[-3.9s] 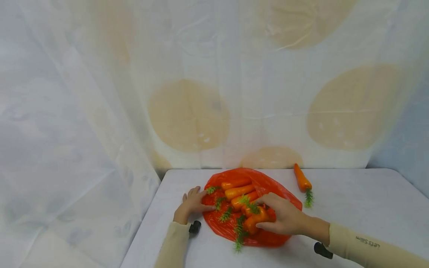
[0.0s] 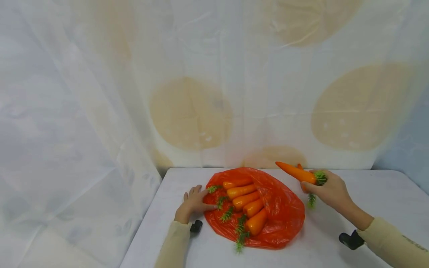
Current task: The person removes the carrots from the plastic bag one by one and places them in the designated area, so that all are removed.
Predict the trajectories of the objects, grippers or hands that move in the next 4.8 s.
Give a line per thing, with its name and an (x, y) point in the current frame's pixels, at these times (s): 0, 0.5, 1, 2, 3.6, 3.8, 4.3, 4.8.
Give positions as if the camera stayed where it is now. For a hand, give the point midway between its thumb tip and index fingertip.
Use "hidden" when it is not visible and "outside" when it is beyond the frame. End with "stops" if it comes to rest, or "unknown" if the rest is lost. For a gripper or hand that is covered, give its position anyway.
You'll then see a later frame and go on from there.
orange carrot with green leaves: (300, 173) (308, 172) (317, 171) (324, 174) hidden (318, 177) stops
right hand: (307, 180) (318, 179) (329, 178) (332, 182) unknown

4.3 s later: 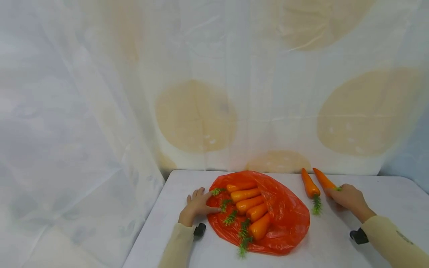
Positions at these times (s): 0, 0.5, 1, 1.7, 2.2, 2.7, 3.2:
right hand: (334, 196) (334, 194) (338, 179) (322, 179) (307, 183) (297, 186) (287, 193)

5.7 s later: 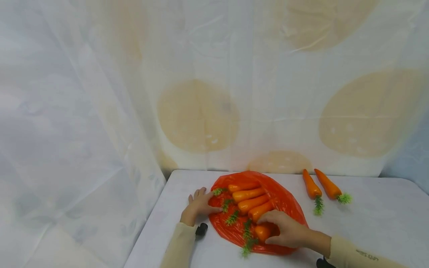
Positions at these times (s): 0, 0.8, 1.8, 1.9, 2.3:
orange carrot with green leaves: (265, 231) (265, 234) (264, 209) (267, 206) (279, 199)
right hand: (260, 233) (255, 235) (255, 207) (257, 204) (268, 196)

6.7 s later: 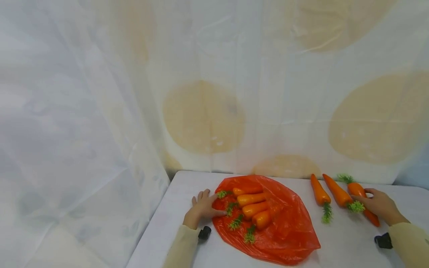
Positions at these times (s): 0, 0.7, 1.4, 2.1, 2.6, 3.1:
orange carrot with green leaves: (362, 199) (364, 202) (368, 206) stops
right hand: (360, 195) (364, 195) (365, 191) (349, 188) (334, 190) (317, 194)

